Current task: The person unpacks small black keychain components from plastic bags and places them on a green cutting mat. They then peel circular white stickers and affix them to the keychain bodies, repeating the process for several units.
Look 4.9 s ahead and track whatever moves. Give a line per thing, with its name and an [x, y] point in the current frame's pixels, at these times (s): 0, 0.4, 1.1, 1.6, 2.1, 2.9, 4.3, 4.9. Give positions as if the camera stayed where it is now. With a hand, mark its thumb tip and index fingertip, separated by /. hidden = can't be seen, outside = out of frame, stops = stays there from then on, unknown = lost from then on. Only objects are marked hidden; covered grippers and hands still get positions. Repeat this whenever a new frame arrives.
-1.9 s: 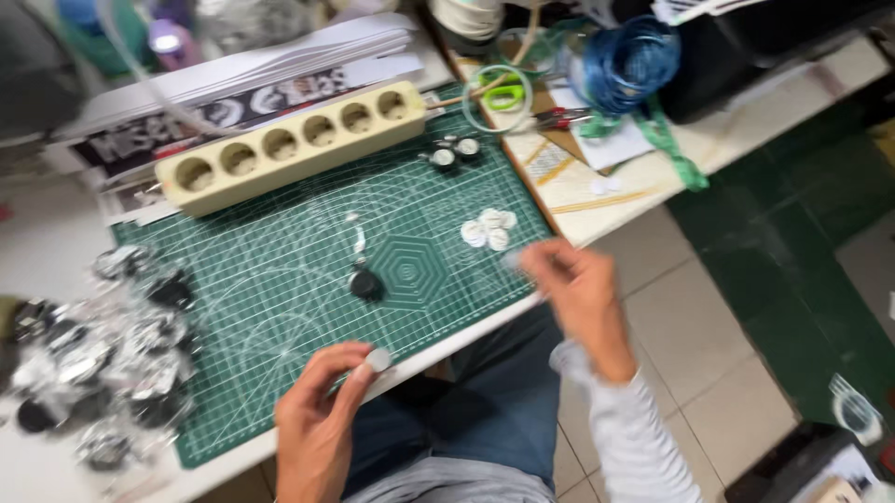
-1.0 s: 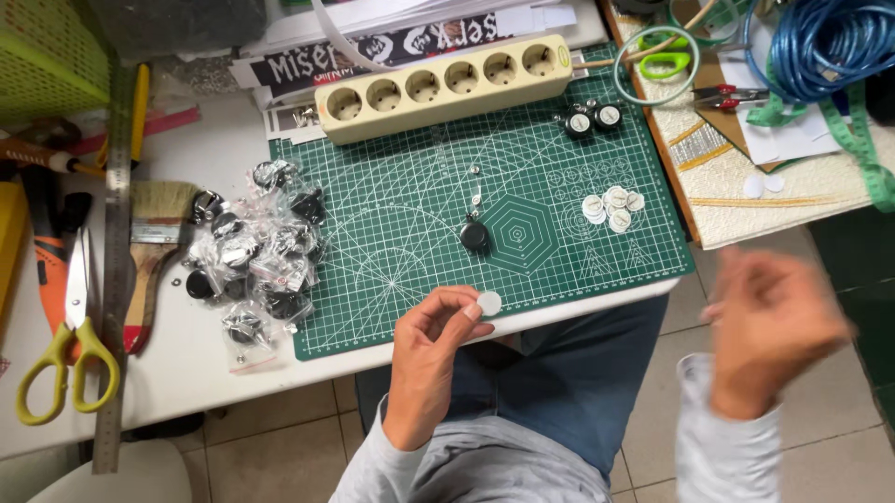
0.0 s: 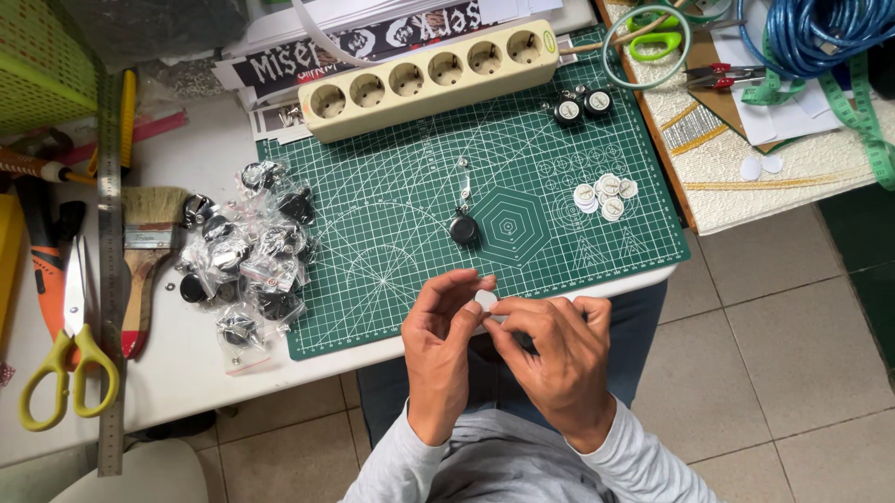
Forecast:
round white printed sticker: [485, 300] [490, 307] [493, 304] [498, 302] [491, 302] [488, 303] [475, 270] [474, 270]
black round keychain reel with clear strap: [463, 231] [463, 231] [463, 231] [463, 231] [463, 231] [463, 231] [427, 212] [428, 212]
left hand: [475, 303]/[473, 272] [485, 307]/[466, 273] [492, 308]/[473, 278] [493, 318]/[484, 285] [488, 317]/[484, 293] [484, 315]/[477, 291] [447, 260]/[426, 213] [444, 257]/[432, 231]
right hand: [487, 323]/[510, 322] [492, 316]/[514, 316] [500, 313]/[521, 302] [515, 305]/[527, 279] [511, 303]/[515, 280] [504, 300]/[512, 274] [491, 262]/[512, 236] [490, 265]/[510, 236]

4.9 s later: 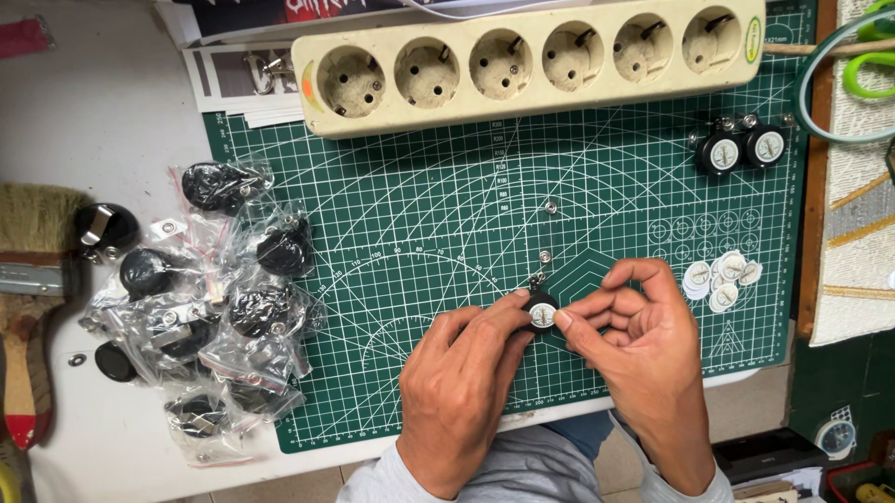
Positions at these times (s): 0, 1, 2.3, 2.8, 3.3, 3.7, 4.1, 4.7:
right hand: [567, 316]/[602, 281] [565, 315]/[596, 281] [565, 319]/[596, 289] [564, 320]/[596, 290] [562, 320]/[597, 292] [569, 320]/[596, 301] [557, 324]/[561, 282] [552, 300]/[551, 290]

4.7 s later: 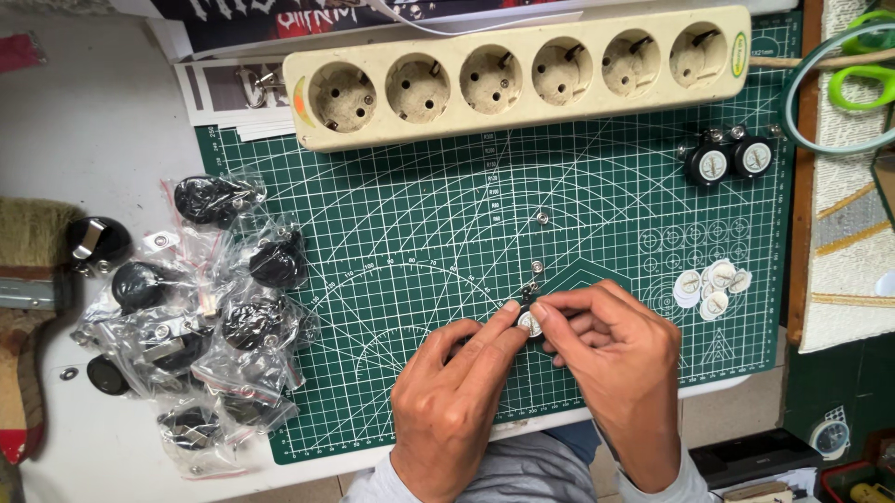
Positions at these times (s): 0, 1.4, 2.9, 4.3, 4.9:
round white printed sticker: [530, 323] [526, 315] [551, 339] [552, 335] [552, 343]
black round keychain reel with clear strap: [530, 321] [526, 314] [552, 338] stops
left hand: [505, 352]/[518, 323] [515, 345]/[511, 318] [542, 348]/[543, 315] [547, 357]/[548, 315] [551, 358]/[548, 324]
right hand: [543, 311]/[541, 301] [540, 331]/[538, 293] [572, 331]/[554, 309] [565, 334]/[560, 304] [566, 336]/[557, 314]

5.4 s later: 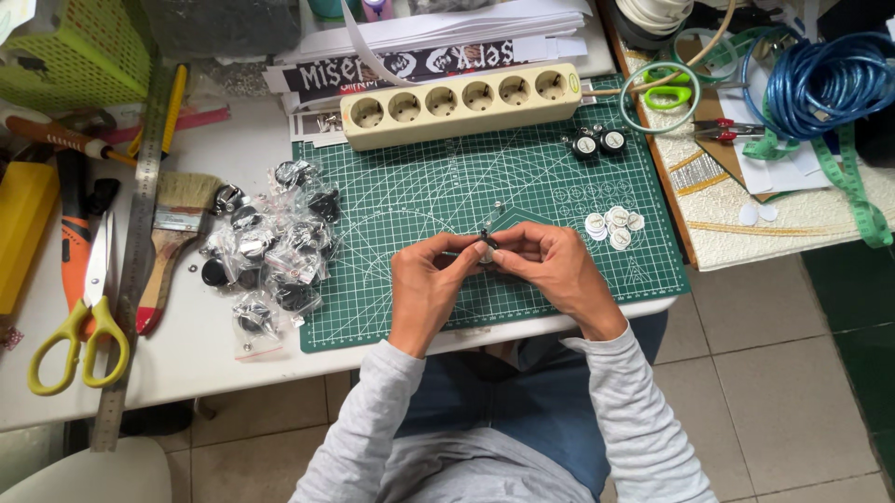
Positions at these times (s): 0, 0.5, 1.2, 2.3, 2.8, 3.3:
right hand: [498, 254]/[491, 242] [506, 247]/[497, 228] [510, 244]/[502, 232] [509, 249]/[504, 235] [509, 239]/[506, 239] [506, 249]/[500, 239]

